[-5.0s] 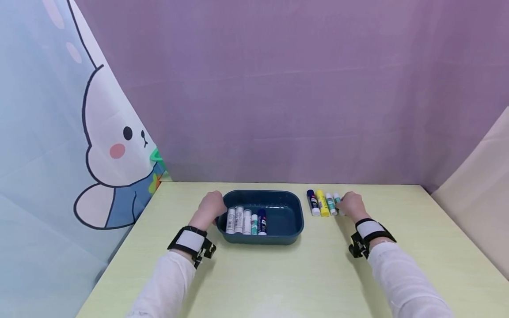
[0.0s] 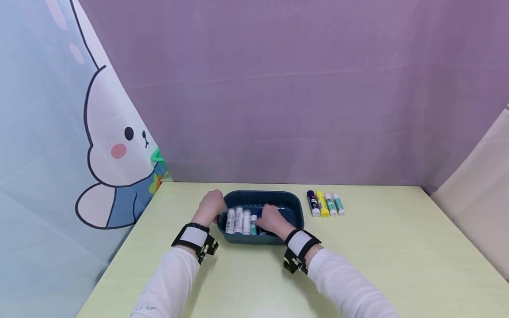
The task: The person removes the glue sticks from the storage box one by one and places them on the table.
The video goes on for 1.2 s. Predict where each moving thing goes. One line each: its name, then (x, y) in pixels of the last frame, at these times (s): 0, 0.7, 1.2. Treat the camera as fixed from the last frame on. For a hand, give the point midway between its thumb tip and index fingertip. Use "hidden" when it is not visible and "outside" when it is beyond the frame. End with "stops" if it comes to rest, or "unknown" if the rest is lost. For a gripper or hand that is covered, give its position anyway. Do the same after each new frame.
navy blue glue stick: (262, 224) (268, 219) (277, 204)
right hand: (258, 216) (262, 208) (270, 196)

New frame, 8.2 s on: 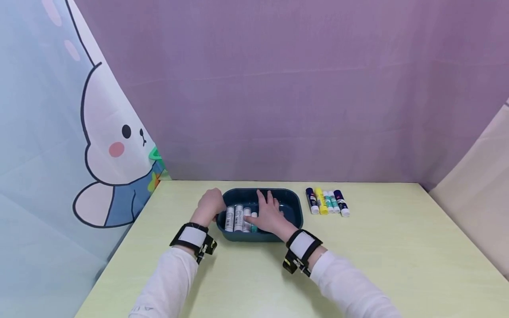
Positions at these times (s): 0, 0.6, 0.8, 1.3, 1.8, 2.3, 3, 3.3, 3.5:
white and teal glue stick: (254, 223) (254, 223) hidden hidden hidden hidden (262, 223) (272, 209) (281, 198)
right hand: (250, 204) (248, 211) (248, 213) (245, 221) (249, 224) (251, 224) (253, 212) (262, 200) (270, 191)

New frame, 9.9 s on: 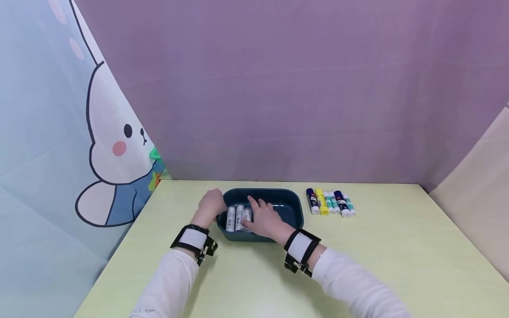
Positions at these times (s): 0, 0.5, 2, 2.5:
white glue stick: (247, 219) (247, 217) (251, 217) (262, 202)

